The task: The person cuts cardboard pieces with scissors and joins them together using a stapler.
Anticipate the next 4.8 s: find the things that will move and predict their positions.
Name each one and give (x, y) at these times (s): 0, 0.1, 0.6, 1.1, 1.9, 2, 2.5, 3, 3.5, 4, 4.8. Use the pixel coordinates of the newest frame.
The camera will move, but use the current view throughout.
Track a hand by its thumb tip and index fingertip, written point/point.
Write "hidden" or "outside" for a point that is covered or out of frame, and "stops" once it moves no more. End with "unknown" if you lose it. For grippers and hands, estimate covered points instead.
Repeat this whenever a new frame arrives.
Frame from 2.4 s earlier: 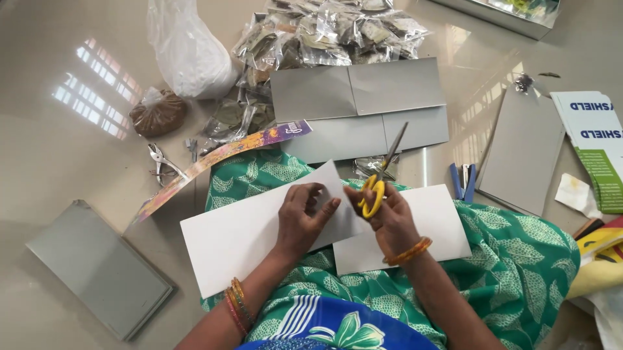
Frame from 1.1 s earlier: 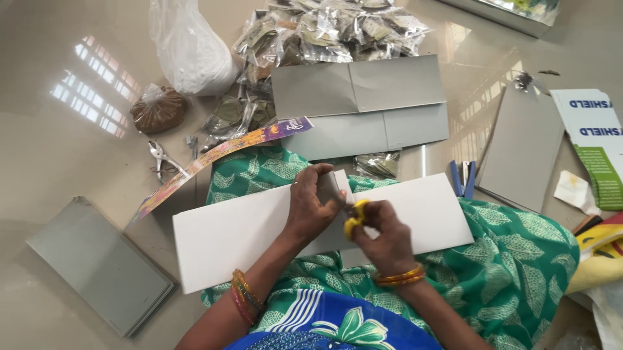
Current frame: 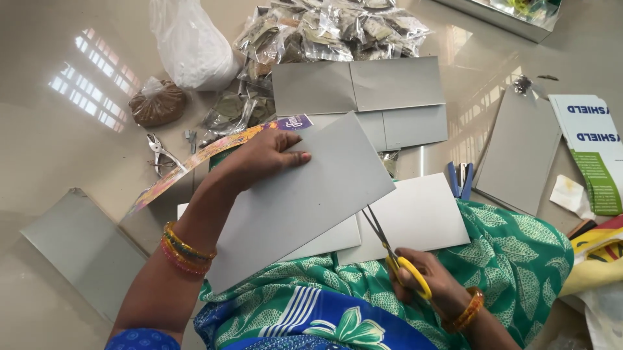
yellow-handled scissors: (392, 256) (388, 250) (385, 242) (388, 238) (385, 240) (385, 241) (386, 244) (386, 242) (390, 238) (392, 238) (386, 233)
grey and white cardboard sheet: (297, 199) (302, 198) (308, 196) (309, 192) (308, 192) (307, 192) (307, 197) (310, 204) (313, 211) (311, 215) (308, 226)
left hand: (309, 159)/(307, 160) (314, 158)/(304, 163) (328, 154)/(320, 158) (328, 151)/(318, 155) (329, 152)/(320, 154) (328, 152)/(320, 154) (331, 160)/(318, 161) (336, 164)/(330, 161) (345, 169)/(338, 165) (350, 175)/(344, 171) (354, 189)/(352, 180)
right hand: (399, 270)/(392, 276) (393, 262)/(389, 268) (385, 253)/(383, 260) (389, 248)/(386, 260) (385, 254)/(384, 259) (384, 255)/(384, 260) (384, 252)/(386, 266) (380, 253)/(387, 267) (386, 244)/(385, 260) (385, 239)/(386, 259) (384, 240)/(380, 255)

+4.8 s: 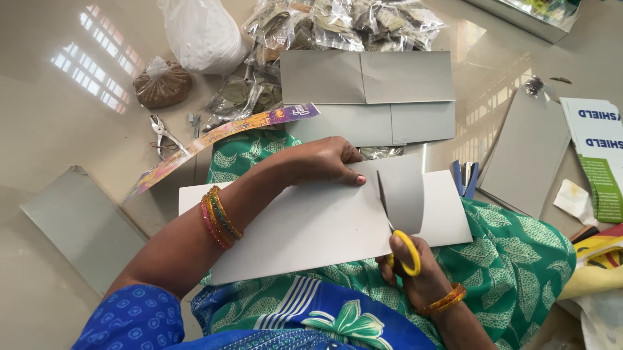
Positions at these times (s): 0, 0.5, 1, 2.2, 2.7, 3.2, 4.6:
yellow-handled scissors: (393, 230) (392, 235) (393, 240) (439, 215) (413, 228) hidden (501, 286)
grey and white cardboard sheet: (313, 220) (309, 226) (299, 237) (259, 198) (260, 213) (261, 211) (266, 234)
small cardboard offcut: hidden hidden (396, 214) (396, 214) (414, 223) hidden hidden
left hand: (364, 184)/(361, 174) (363, 187)/(361, 181) (365, 201)/(364, 196) (297, 149)/(292, 138) (302, 243)/(276, 153) (296, 246)/(281, 159) (293, 223)/(294, 201)
right hand: (390, 237)/(385, 252) (396, 239)/(389, 258) (390, 241)/(383, 258) (403, 226)/(423, 216) (407, 242)/(433, 210) unknown

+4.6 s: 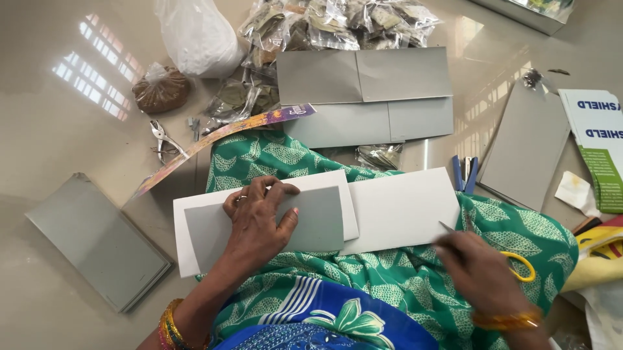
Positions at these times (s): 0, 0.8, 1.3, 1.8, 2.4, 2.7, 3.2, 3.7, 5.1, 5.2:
grey and white cardboard sheet: (268, 227) (271, 239) (273, 235) (269, 237) (265, 229) (276, 225) (283, 226) (280, 220) (426, 71) (416, 81)
light grey cardboard piece: (401, 211) (401, 211) (404, 212) (497, 98) (437, 125) (389, 81) (332, 81) (326, 73) stops
left hand: (294, 215)/(294, 194) (288, 245)/(305, 219) (291, 241)/(306, 217) (295, 235)/(303, 223) (201, 235)/(201, 213) (229, 214)/(223, 198) (232, 219)/(225, 209) (226, 206)/(218, 193) (258, 174)/(253, 167) (257, 173)/(253, 167)
right hand: (434, 250)/(438, 247) (346, 244)/(345, 229) (424, 192)/(451, 166) (564, 131)/(589, 128) (496, 139)/(500, 122) (437, 86)/(448, 78) (373, 74)/(381, 66) (381, 77)/(386, 75) (473, 91)/(474, 90) (466, 93)/(465, 89)

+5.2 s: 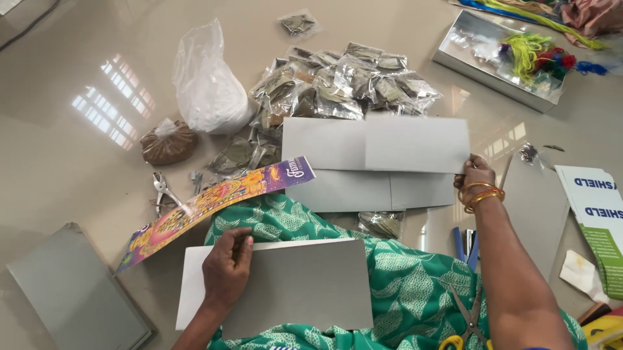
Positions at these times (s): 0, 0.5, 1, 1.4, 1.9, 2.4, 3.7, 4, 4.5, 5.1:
grey and white cardboard sheet: (417, 144) (409, 147) (413, 147) (471, 159) (550, 245) (551, 237) (558, 242) (551, 248) (374, 255) (371, 269)
light grey cardboard piece: (324, 144) (324, 144) (324, 144) (334, 146) (325, 144) (362, 136) (316, 165) (342, 154) (250, 284) (266, 294)
joined dark grey cardboard strip: (396, 160) (396, 160) (396, 160) (396, 160) (396, 160) (435, 187) (369, 208) stops
left hand: (251, 240)/(247, 233) (251, 232)/(248, 225) (253, 226)/(250, 214) (312, 139)/(286, 119) (308, 153)/(275, 136) (320, 117)/(316, 103) (378, 147)/(376, 150) (278, 122)/(256, 125) (199, 274)/(175, 248) (329, 252)/(315, 240)
right hand: (466, 159)/(465, 155) (454, 158)/(454, 153) (454, 157)/(461, 153) (535, 181)/(534, 178) (610, 315)/(603, 304) (603, 314)/(611, 315) (605, 321)/(609, 320) (590, 320)/(592, 318) (443, 271)/(443, 267) (437, 280)/(437, 274)

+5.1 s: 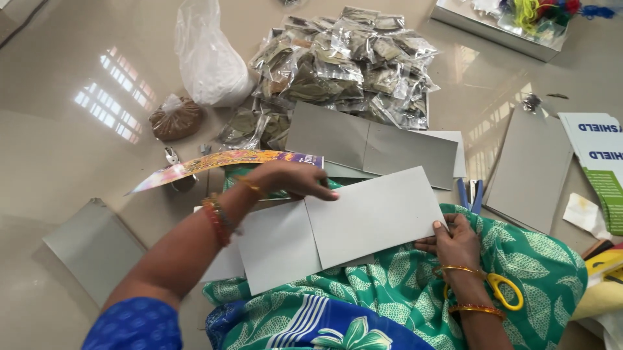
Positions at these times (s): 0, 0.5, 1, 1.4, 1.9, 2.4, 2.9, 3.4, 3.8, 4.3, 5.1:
grey and white cardboard sheet: (375, 216) (387, 206) (413, 205) (406, 201) (415, 193) (417, 189) (416, 187) (364, 97) (416, 90) (401, 92) (358, 78)
light grey cardboard piece: (278, 245) (289, 248) (297, 240) (292, 245) (299, 244) (301, 243) (301, 244) (297, 218) (348, 233) (354, 235) (329, 210)
left hand: (334, 201)/(321, 195) (343, 205)/(345, 191) (329, 195)/(336, 185) (349, 198)/(344, 185) (351, 196)/(343, 192) (351, 194)/(348, 189) (351, 196)/(346, 185) (310, 139)/(313, 133) (349, 149)/(351, 147) (350, 157)/(352, 156) (321, 136)/(318, 129)
right hand: (437, 221)/(437, 218) (415, 219)/(410, 212) (422, 219)/(430, 209) (415, 215)/(420, 204) (421, 207)/(428, 197) (424, 203)/(431, 192) (423, 201)/(431, 189) (501, 241)/(506, 232) (414, 195)/(415, 180) (410, 187)/(415, 175) (464, 189)/(467, 183)

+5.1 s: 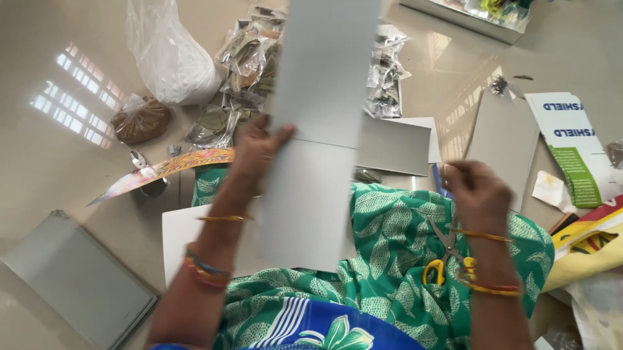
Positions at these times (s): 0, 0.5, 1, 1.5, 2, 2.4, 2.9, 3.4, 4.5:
blue stapler: (441, 180) (443, 176) (442, 163) (364, 266) (364, 266) (364, 266) (364, 266) hidden (368, 232)
grey and white cardboard sheet: (327, 66) (355, 124) (332, 140) (333, 141) (342, 148) (347, 162) (355, 151) (365, 129) (360, 128)
light grey cardboard piece: (308, 204) (261, 232) (249, 256) (253, 255) (262, 259) (266, 255) (266, 256) (257, 259) (273, 243)
left hand: (294, 129)/(291, 122) (288, 164)/(293, 154) (271, 182)/(278, 172) (278, 180)/(283, 169) (288, 185)/(293, 176) (298, 184)/(304, 174) (296, 185)/(301, 175) (289, 177)/(300, 170) (296, 170)/(301, 159)
right hand: (442, 174)/(445, 168) (434, 164)/(451, 170) (432, 161)/(452, 152) (391, 238)/(377, 202) (543, 129)/(403, 113) (571, 96)/(410, 65) (536, 83)/(453, 46) (401, 139)/(277, 166) (359, 218)/(347, 211)

